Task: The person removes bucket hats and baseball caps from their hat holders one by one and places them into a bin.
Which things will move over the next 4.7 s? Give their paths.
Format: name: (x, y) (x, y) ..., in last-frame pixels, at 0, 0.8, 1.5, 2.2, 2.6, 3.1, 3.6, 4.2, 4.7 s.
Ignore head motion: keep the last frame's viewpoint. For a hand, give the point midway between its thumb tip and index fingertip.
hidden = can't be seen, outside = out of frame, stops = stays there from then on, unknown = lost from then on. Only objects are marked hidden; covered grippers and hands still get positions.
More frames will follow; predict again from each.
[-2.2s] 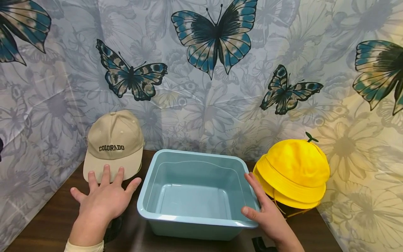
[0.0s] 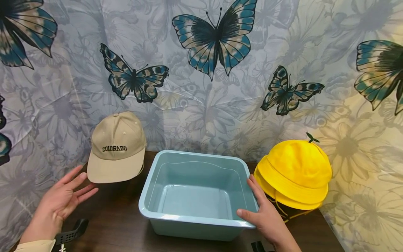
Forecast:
beige COLORADO baseball cap: (117, 146) (117, 146) (117, 146) (117, 146) (117, 145) (115, 139) (109, 126) (110, 111) (128, 112)
left hand: (89, 168) (96, 175) (94, 173) (95, 172) (95, 171) (90, 164) (84, 152) (81, 138) (92, 133)

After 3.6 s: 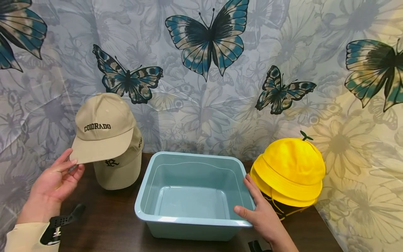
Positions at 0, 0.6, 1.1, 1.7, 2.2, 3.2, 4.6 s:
beige COLORADO baseball cap: (103, 128) (104, 112) (122, 113) (156, 128) (185, 157) (202, 186) (195, 201)
left hand: (77, 155) (74, 140) (85, 135) (116, 135) (149, 148) (176, 161) (178, 164)

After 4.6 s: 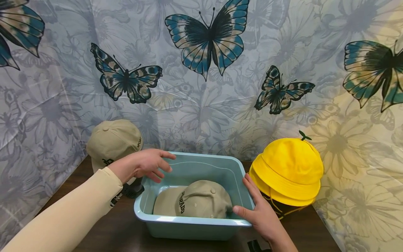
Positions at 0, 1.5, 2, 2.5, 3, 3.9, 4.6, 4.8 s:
beige R SPORT baseball cap: (114, 143) (114, 143) (114, 143) (114, 143) (114, 143) (114, 154) (110, 142) (105, 135)
left hand: (178, 165) (85, 179) (88, 184) (96, 185) (99, 184) (93, 183) (81, 171) (76, 165)

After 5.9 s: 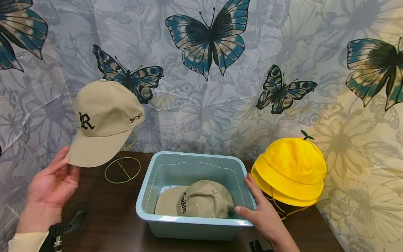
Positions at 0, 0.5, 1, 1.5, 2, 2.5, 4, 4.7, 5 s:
beige R SPORT baseball cap: hidden (133, 126) (165, 141) (186, 158) (198, 169) (202, 182) (204, 187) (202, 190) (199, 197)

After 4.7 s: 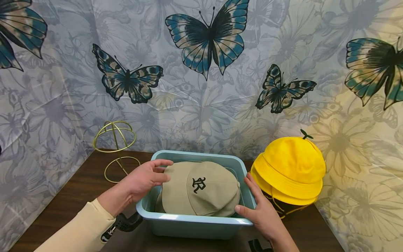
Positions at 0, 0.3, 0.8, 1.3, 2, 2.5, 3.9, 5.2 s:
left hand: (176, 170) (177, 167) (169, 161) (162, 162) (158, 177) (157, 185) stops

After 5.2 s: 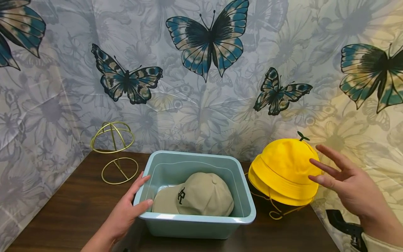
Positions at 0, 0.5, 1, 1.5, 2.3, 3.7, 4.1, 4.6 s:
yellow bucket hat with green sprout: (287, 168) (287, 168) (287, 168) (287, 168) (287, 169) (302, 153) (304, 145) (293, 131)
right hand: (323, 159) (329, 140) (317, 137) (307, 140) (305, 145) (330, 125) (336, 114) (326, 94)

